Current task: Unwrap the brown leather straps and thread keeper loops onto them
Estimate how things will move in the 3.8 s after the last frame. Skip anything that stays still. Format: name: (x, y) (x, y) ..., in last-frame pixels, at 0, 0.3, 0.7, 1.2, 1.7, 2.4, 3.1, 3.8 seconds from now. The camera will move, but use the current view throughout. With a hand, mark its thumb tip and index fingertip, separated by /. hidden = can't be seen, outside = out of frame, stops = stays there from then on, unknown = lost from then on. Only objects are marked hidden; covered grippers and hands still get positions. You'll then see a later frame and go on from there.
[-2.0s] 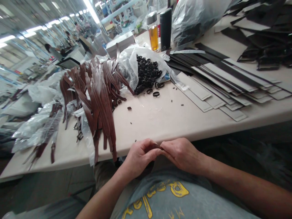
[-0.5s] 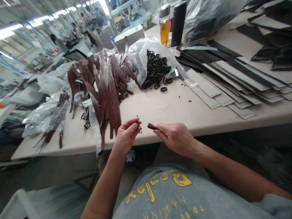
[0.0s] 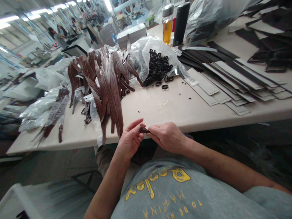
brown leather strap: (146, 131) (147, 132) (146, 134) (143, 133) (138, 136) (131, 134) (227, 108) (167, 151)
small brown keeper loop: (141, 130) (144, 132) (140, 133) (143, 134) (144, 138) (149, 138) hidden hidden
clear plastic sleeve: hidden hidden hidden hidden hidden hidden (181, 127) (165, 151)
left hand: (141, 126)/(141, 121) (146, 135)/(146, 129) (139, 132)/(138, 129) (141, 134)/(142, 131) (144, 141)/(145, 135) (147, 140)/(147, 136) (153, 136)/(158, 126) (157, 150)/(159, 141)
right hand: (147, 133)/(150, 136) (147, 136)/(148, 140) (148, 139)/(152, 138) (147, 142)/(148, 140) (149, 146)/(153, 151) (148, 144)/(148, 145) (215, 109)/(208, 113) (172, 149)/(173, 151)

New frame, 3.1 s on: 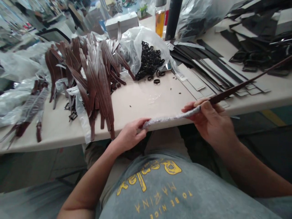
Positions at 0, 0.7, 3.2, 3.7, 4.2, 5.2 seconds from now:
brown leather strap: (212, 101) (157, 143) hidden hidden hidden hidden
clear plastic sleeve: (171, 120) (156, 143) hidden hidden hidden hidden
brown leather strap: hidden hidden (77, 103) (125, 113) (134, 115) (146, 127)
left hand: (145, 130)/(150, 120) (148, 143)/(150, 135) (75, 86)/(75, 90) (122, 108)/(122, 108) (107, 109)/(109, 107) (144, 129)/(142, 124)
right hand: (202, 102)/(196, 105) (162, 141)/(163, 144) unknown

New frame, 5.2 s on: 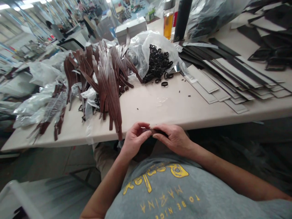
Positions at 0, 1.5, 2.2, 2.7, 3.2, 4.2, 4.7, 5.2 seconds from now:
brown leather strap: (153, 131) (144, 150) (151, 142) (153, 140) (154, 137) (143, 129) (147, 132) (145, 135)
small brown keeper loop: hidden hidden hidden hidden hidden (139, 125) (143, 130) (141, 134)
left hand: (151, 132)/(149, 127) (143, 152)/(147, 147) (122, 95)/(124, 93) (123, 92)/(124, 94) (121, 93)/(124, 94) (137, 127)/(137, 122) (144, 132)/(144, 127) (141, 133)/(141, 130)
right hand: (153, 134)/(151, 131) (146, 151)/(154, 154) (153, 145)/(159, 150) (156, 141)/(160, 147) (157, 140)/(162, 145) (146, 132)/(151, 136) (149, 135)/(154, 140) (148, 139)/(152, 141)

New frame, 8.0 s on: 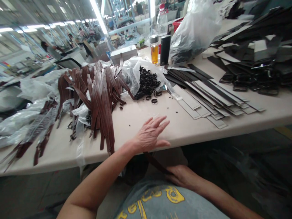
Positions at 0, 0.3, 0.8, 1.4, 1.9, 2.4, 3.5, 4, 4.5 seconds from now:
brown leather strap: (160, 166) (161, 161) (161, 147) (145, 152) (126, 168) (126, 167) (131, 150) (135, 155) (134, 160)
clear plastic sleeve: (80, 143) (80, 143) (70, 148) (79, 140) (86, 132) (87, 132) (112, 137) (127, 150) (128, 158)
left hand: (170, 145)/(170, 128) (164, 140)/(160, 119) (75, 152)/(79, 157) (87, 155)/(90, 157) (96, 142)/(99, 144) (98, 143)/(101, 144) (137, 160)/(140, 157) (129, 155)/(133, 147) (118, 150)/(125, 143)
right hand: (166, 175)/(167, 180) (169, 171)/(170, 178) (164, 162)/(162, 166) (149, 163)/(145, 161) (136, 177)/(142, 181) (136, 175)/(142, 180) (144, 165)/(151, 173) (145, 167)/(153, 174) (148, 169)/(156, 176)

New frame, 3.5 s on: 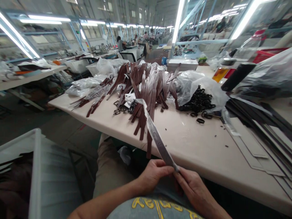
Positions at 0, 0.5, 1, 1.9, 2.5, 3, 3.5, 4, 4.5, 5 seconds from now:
brown leather strap: (164, 152) (168, 159) (165, 163) (163, 157) (172, 166) (182, 171) (174, 168) (177, 166) (190, 155) (190, 153)
clear plastic sleeve: (154, 131) (164, 151) (162, 158) (175, 170) (188, 182) hidden hidden hidden hidden hidden
small brown keeper loop: (162, 110) (162, 110) (162, 110) (162, 110) (162, 110) (162, 110) (162, 110) (162, 110) (162, 110) (168, 116)
left hand: (171, 165)/(172, 165) (167, 156)/(169, 151) (158, 145)/(161, 143) (173, 164)/(173, 157) (152, 139)/(149, 133) (178, 160)/(173, 151) (176, 165)/(171, 170) (182, 173)/(180, 166) (171, 124)/(170, 123) (170, 116)/(169, 116)
right hand: (174, 174)/(175, 187) (175, 177)/(176, 189) (176, 181)/(178, 194) (176, 179)/(171, 173) (192, 195)/(185, 190) (195, 182)/(190, 168) (176, 171)/(174, 170) (179, 172)/(180, 179) (192, 158)/(192, 166) (192, 156)/(192, 164)

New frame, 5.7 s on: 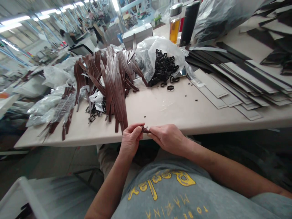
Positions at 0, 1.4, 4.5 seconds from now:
brown leather strap: (146, 130) (141, 135) hidden
small brown keeper loop: (143, 128) (151, 136) hidden
left hand: (142, 126)/(143, 124) (149, 140)/(148, 134) (79, 78)/(81, 78)
right hand: (148, 133)/(152, 137) (151, 143)/(153, 143) (161, 127)/(159, 128)

